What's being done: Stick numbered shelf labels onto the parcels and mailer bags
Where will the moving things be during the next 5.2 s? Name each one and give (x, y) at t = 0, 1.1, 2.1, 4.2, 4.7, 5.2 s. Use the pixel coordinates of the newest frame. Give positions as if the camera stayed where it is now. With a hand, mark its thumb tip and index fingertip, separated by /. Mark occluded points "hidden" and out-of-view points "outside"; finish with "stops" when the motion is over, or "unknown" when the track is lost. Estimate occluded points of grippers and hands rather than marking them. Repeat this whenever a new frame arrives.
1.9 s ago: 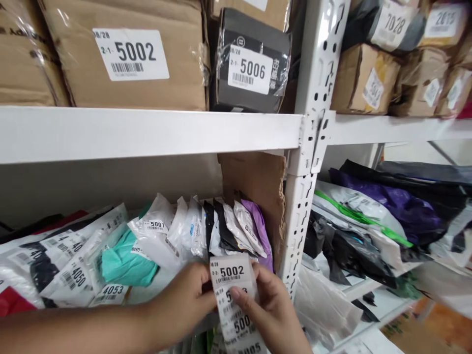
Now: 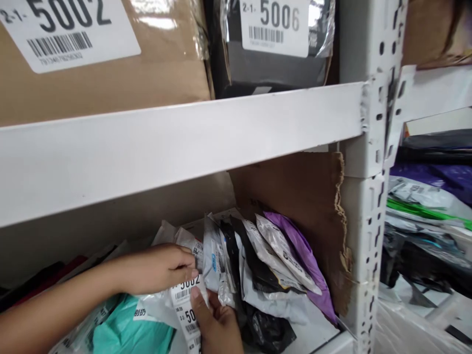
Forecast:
strip of numbered labels: (192, 325) outside (207, 350) hidden hidden outside
label 5003: (192, 318) (201, 326) (207, 293) hidden (205, 293) (211, 291)
label 5004: hidden hidden (207, 332) hidden hidden (268, 350)
small white mailer bag: (188, 243) (183, 308) (188, 246) stops
white mailer bag with blue print: (214, 258) (216, 272) (214, 258) (212, 256) (214, 257) (219, 264)
left hand: (200, 273)/(179, 280) (193, 291)/(218, 276) (215, 293)/(203, 287) (204, 297)/(207, 305) (208, 310)/(214, 289) (232, 325)/(225, 283)
right hand: (196, 285)/(192, 286) (203, 352)/(193, 343) (211, 296)/(201, 296) unknown

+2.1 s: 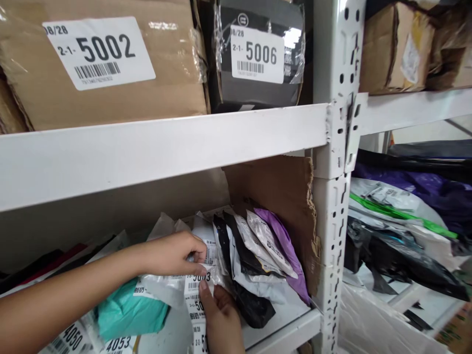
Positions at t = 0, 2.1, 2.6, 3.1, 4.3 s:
strip of numbered labels: (198, 320) hidden hidden outside outside
label 5004: (198, 306) hidden hidden (247, 317) outside
white mailer bag with blue print: (206, 246) (205, 245) (206, 246) (210, 250) (214, 274)
left hand: (206, 274)/(196, 270) (196, 279)/(198, 286) (199, 289)/(206, 273) (219, 298)/(215, 266) (229, 250)/(215, 268)

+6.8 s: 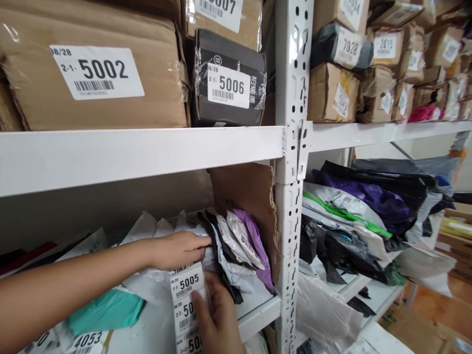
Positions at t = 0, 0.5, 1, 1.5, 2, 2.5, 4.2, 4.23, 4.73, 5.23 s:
strip of numbered labels: (188, 313) (206, 315) (208, 316) (212, 314) (223, 326) (235, 340) hidden hidden hidden hidden
label 5005: (187, 284) (202, 272) (202, 267) hidden hidden hidden hidden hidden hidden hidden
clear mailer bag with shipping label: (201, 234) hidden hidden hidden (197, 282) hidden hidden hidden hidden hidden
black mailer bag: (220, 264) (220, 264) (220, 264) (220, 264) (217, 276) (215, 282) (211, 248) (211, 247) (213, 243) (210, 229)
left hand: (201, 253)/(200, 262) (210, 262)/(203, 265) (210, 255)/(205, 258) (207, 254)/(202, 258) (207, 258)/(198, 247) (206, 267)/(204, 272) (201, 279)/(215, 261) (201, 279)/(215, 261) (198, 281)/(213, 263) (205, 271)/(217, 272)
right hand: (195, 291)/(197, 276) (206, 267)/(205, 274) (208, 277)/(203, 284) (213, 280)/(208, 290) unknown

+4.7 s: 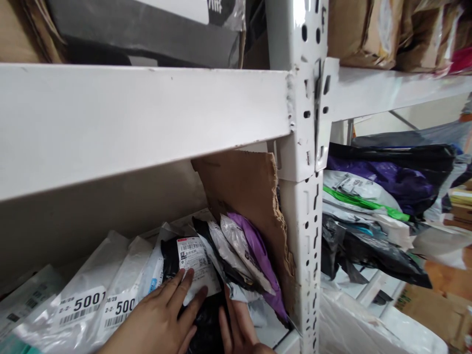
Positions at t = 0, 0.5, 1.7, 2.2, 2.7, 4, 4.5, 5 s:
white mailer bag with blue print: (153, 270) (153, 270) (153, 270) (146, 317) (155, 273) (139, 335) (135, 281) (135, 281)
clear mailer bag with shipping label: hidden hidden hidden (183, 322) (189, 271) (189, 310) (185, 258) (183, 268)
black mailer bag: (193, 280) (182, 260) (199, 290) (213, 273) (213, 282) (215, 279) (208, 287) (215, 247)
left hand: (185, 323)/(204, 291) (190, 314)/(208, 311) (187, 302)/(201, 314) (196, 277)/(191, 265) (174, 323)/(195, 307) (202, 277)/(196, 281) (183, 340)/(190, 324) (231, 327)/(224, 322)

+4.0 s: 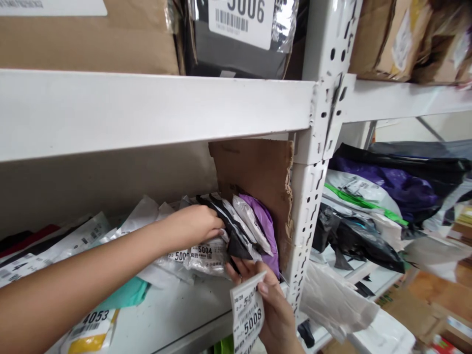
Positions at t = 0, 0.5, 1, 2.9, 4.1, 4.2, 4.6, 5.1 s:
strip of numbered labels: (247, 315) (235, 328) (222, 306) (234, 338) stops
label 5004: (203, 252) hidden hidden (202, 253) (205, 255) (205, 256) (204, 260) (203, 267)
white mailer bag with blue print: (181, 256) (191, 218) stops
clear mailer bag with shipping label: (205, 258) (204, 222) (202, 229) (208, 244) (204, 228) (204, 229) (204, 232) (205, 238)
black mailer bag: (230, 236) (223, 241) (228, 217) (225, 242) (218, 237) stops
left hand: (219, 234)/(214, 237) (205, 269)/(209, 263) (238, 271)/(232, 268) (191, 254)/(188, 256) (194, 247)/(197, 244) (191, 245)/(195, 247) (199, 258)/(200, 263) (191, 263)/(201, 270)
right hand: (259, 285)/(258, 285) (227, 317)/(222, 306) (223, 303)/(212, 288) (212, 272)/(213, 281) (212, 274)/(201, 256) (211, 275)/(200, 255) (208, 270)/(199, 252) (209, 274)/(200, 247)

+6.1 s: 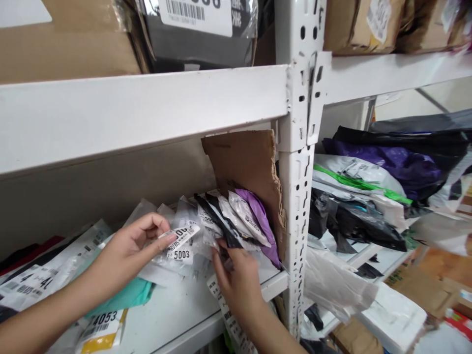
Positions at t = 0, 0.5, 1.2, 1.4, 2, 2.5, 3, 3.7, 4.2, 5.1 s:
strip of numbered labels: (225, 313) (228, 291) hidden hidden hidden hidden hidden hidden (226, 309) (232, 298)
label 5004: (181, 234) (201, 245) (203, 247) (188, 265) (199, 254) (205, 248) (207, 248) hidden hidden hidden
clear mailer bag with shipping label: (208, 234) (214, 227) (212, 217) (214, 232) (209, 231) (209, 231) (210, 231) (195, 233) (196, 247) hidden
black mailer bag: (223, 228) (231, 216) (228, 222) (230, 218) (233, 217) (233, 217) (232, 218) (217, 226) (219, 214) (217, 212)
left hand: (174, 232)/(165, 237) (201, 239)/(196, 244) (203, 239)/(202, 234) (189, 262)/(191, 256) (167, 277)/(182, 281) (208, 240)/(204, 245) (206, 237)/(203, 243) (186, 239)/(203, 229) (206, 233)/(201, 224) (190, 227)/(198, 230)
right hand: (217, 251)/(214, 244) (234, 242)/(231, 232) (228, 254)/(219, 238) (233, 249)/(225, 233) (232, 248)/(227, 229) (230, 249)/(225, 231) (231, 249)/(225, 231) (221, 268)/(204, 254) (218, 244)/(212, 221) (205, 242)/(204, 217)

